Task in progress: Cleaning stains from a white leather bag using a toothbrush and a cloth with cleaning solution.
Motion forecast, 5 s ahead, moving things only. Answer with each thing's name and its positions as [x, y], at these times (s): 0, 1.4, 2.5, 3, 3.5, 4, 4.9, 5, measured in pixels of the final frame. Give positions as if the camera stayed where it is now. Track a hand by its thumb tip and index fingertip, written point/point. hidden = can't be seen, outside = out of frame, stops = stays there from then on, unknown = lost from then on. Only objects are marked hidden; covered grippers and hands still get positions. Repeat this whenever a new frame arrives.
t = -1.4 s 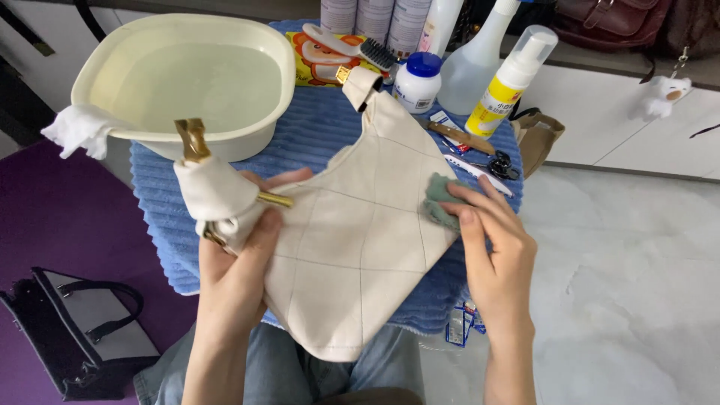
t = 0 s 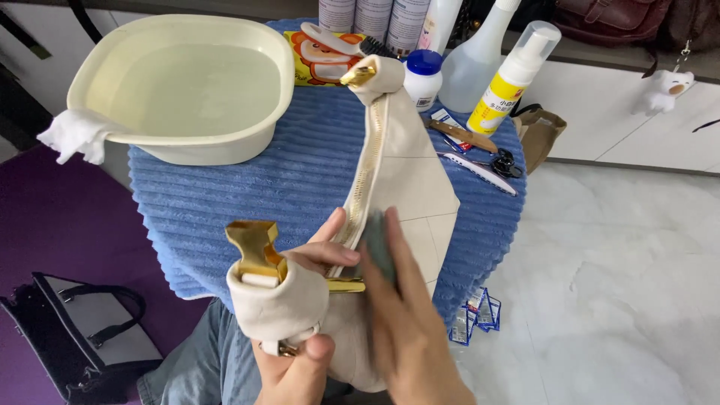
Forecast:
white leather bag: [377, 231] [375, 129] [371, 143] [364, 144] [361, 143] [367, 146] stops
green cloth: [378, 245] [342, 173] [401, 36] [392, 92] [390, 98] [404, 88] [393, 107] [395, 110]
left hand: [325, 343]/[328, 254] [359, 114]/[314, 70] [363, 135]/[343, 132] [355, 134]/[328, 119] [354, 131]/[323, 115] [373, 144]/[336, 125] [368, 141]/[327, 129] [369, 139]/[330, 127]
right hand: [368, 298]/[358, 247] [341, 198]/[332, 165] [409, 61]/[400, 15] [394, 91]/[385, 84] [386, 101]/[379, 88] [404, 88]/[396, 73] [406, 111]/[391, 99] [405, 118]/[391, 103]

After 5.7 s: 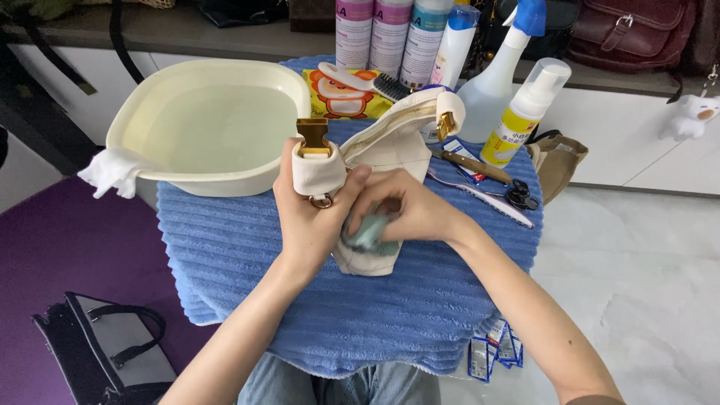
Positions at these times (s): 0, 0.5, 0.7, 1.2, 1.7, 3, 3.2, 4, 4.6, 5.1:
white leather bag: [377, 178] [369, 177] [362, 180] [355, 186] [367, 192] [356, 195] [361, 190] [360, 197] [351, 206] [375, 197]
green cloth: [369, 232] [361, 224] [366, 239] [378, 221] [370, 238] [390, 201] [340, 211] [384, 169] [396, 220] [494, 168]
left hand: [361, 169]/[329, 162] [342, 163]/[326, 157] [315, 157]/[304, 155] [309, 155]/[305, 151] [332, 167]/[320, 159] [285, 161]/[306, 156] [291, 162]/[307, 157] [301, 166]/[315, 155] [309, 177]/[316, 168] [263, 87]/[322, 152]
right hand: [358, 239]/[349, 225] [342, 220]/[348, 216] [360, 246]/[352, 245] [389, 237]/[371, 225] [360, 267]/[363, 257] [420, 172]/[422, 172] [331, 234]/[337, 220] [395, 176]/[396, 171] [393, 228]/[395, 211] [513, 151]/[524, 140]

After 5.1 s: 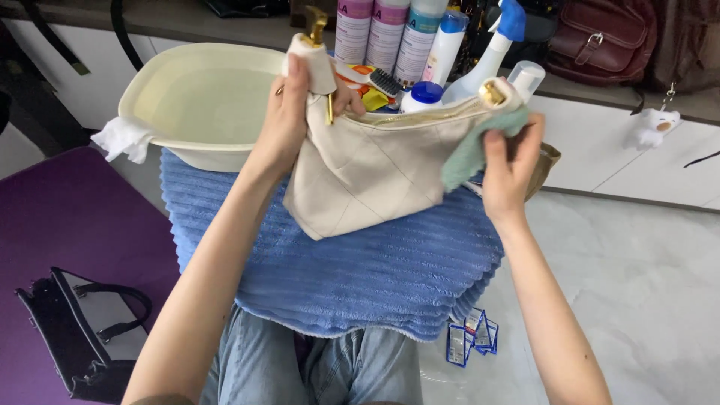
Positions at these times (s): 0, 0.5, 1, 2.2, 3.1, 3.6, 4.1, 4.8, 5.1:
white leather bag: [377, 163] [393, 170] [386, 172] [376, 172] [425, 185] [423, 177] [388, 156] [340, 136] [324, 154]
green cloth: [478, 146] [496, 127] [500, 138] [452, 190] [494, 224] [458, 176] [366, 250] [349, 168] [311, 236]
left hand: [295, 52]/[335, 118] [401, 50]/[375, 5] [515, 98]/[485, 111] [481, 87]/[469, 100] [417, 50]/[448, 79] [510, 81]/[480, 108] [407, 36]/[416, 69] [300, 76]/[318, 108] [229, 98]/[283, 120]
right hand: [495, 130]/[504, 123] [521, 109]/[530, 107] [513, 128]/[519, 117] [459, 183]/[464, 153] [477, 257]/[504, 242] [452, 184]/[468, 147] [375, 262]/[374, 259] [331, 181]/[350, 137] [309, 250]/[327, 211]

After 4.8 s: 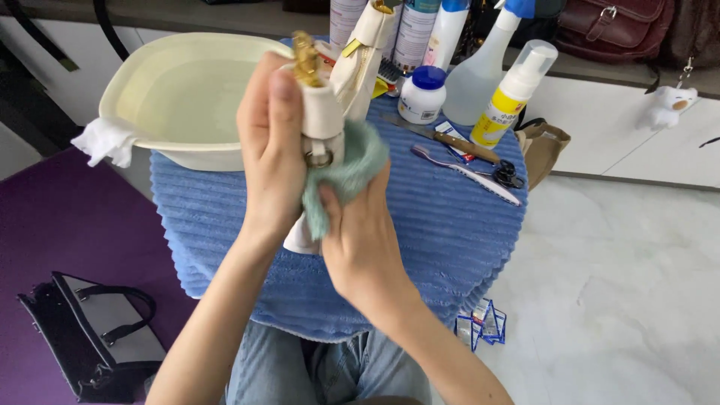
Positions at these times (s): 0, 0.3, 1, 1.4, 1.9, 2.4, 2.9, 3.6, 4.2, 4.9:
white leather bag: [332, 141] [315, 159] [315, 148] [300, 160] [315, 158] [339, 148] [301, 140] [314, 145] [322, 146] [329, 143]
green cloth: [345, 171] [309, 241] [268, 166] [316, 226] [431, 150] [290, 119] [356, 130] [343, 109] [336, 138] [309, 211]
left hand: [281, 74]/[306, 109] [202, 102]/[269, 122] [270, 165]/[222, 122] [239, 168]/[199, 141] [248, 107]/[235, 92] [249, 124]/[230, 93] [229, 126]/[209, 95] [264, 131]/[256, 108] [277, 139]/[276, 124] [277, 133]/[270, 119]
right hand: [326, 187]/[346, 136] [307, 256]/[324, 214] [278, 232]/[272, 146] [323, 270]/[314, 234] [458, 160]/[444, 165] [284, 172]/[266, 137] [344, 143]/[352, 131] [338, 117]/[343, 108] [331, 141]/[332, 131] [324, 230]/[313, 214]

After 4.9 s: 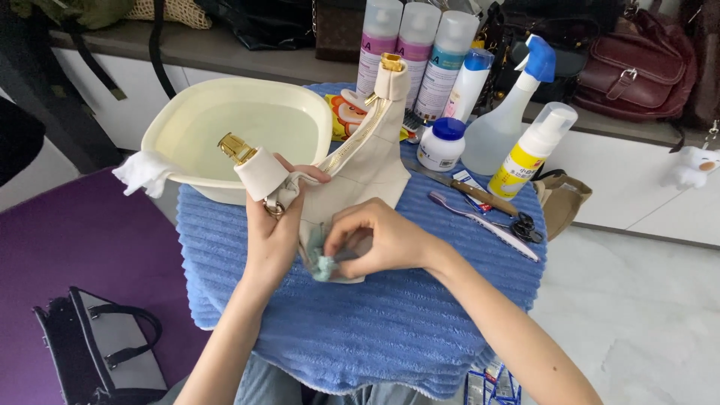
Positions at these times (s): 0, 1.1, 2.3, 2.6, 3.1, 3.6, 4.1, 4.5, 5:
green cloth: [322, 254] [347, 248] [359, 198] [333, 217] [344, 221] [380, 170] [353, 188] [332, 238] [370, 173]
left hand: [297, 179]/[293, 166] [290, 181]/[277, 157] [289, 180]/[277, 159] [292, 181]/[277, 156] [297, 182]/[285, 160] [298, 182]/[285, 164] [297, 183]/[284, 164] [295, 179]/[282, 156] [289, 180]/[283, 165]
right hand: [334, 275]/[325, 258] [354, 269]/[341, 261] [356, 215]/[349, 195] [330, 232]/[325, 219] [337, 239]/[332, 223] [379, 181]/[378, 167] [350, 202]/[349, 187] [321, 257]/[321, 243] [364, 185]/[367, 170]

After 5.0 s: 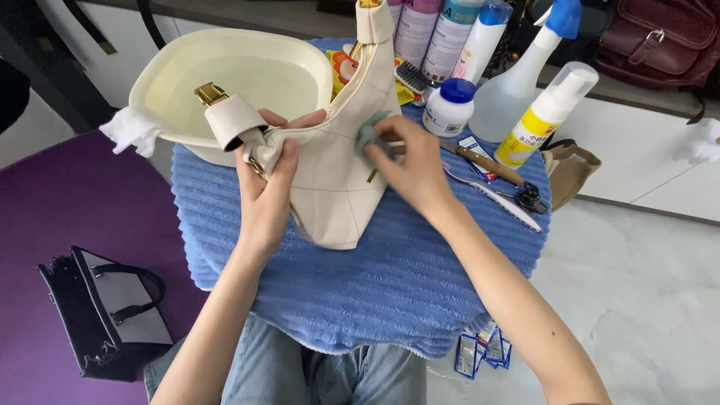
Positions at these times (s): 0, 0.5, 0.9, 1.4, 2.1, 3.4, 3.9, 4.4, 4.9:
white leather bag: [334, 155] [333, 158] [335, 152] [332, 148] [341, 158] [354, 163] [351, 181] [351, 176] [345, 166]
green cloth: [374, 135] [374, 127] [320, 175] [322, 204] [349, 262] [421, 102] [413, 158] [344, 221] [404, 157]
left hand: [286, 139]/[280, 122] [304, 143]/[281, 113] [292, 151]/[286, 119] [262, 127]/[281, 96] [329, 170]/[301, 138] [299, 165]/[305, 177] [310, 169]/[309, 187] [305, 167]/[315, 172] [299, 163]/[289, 153]
right hand: [366, 148]/[370, 132] [371, 137]/[374, 121] [318, 182]/[307, 166] [318, 220]/[309, 198] [354, 266]/[346, 269] [417, 111]/[417, 110] [386, 151]/[409, 139] [341, 243]/[340, 238] [415, 142]/[418, 127]

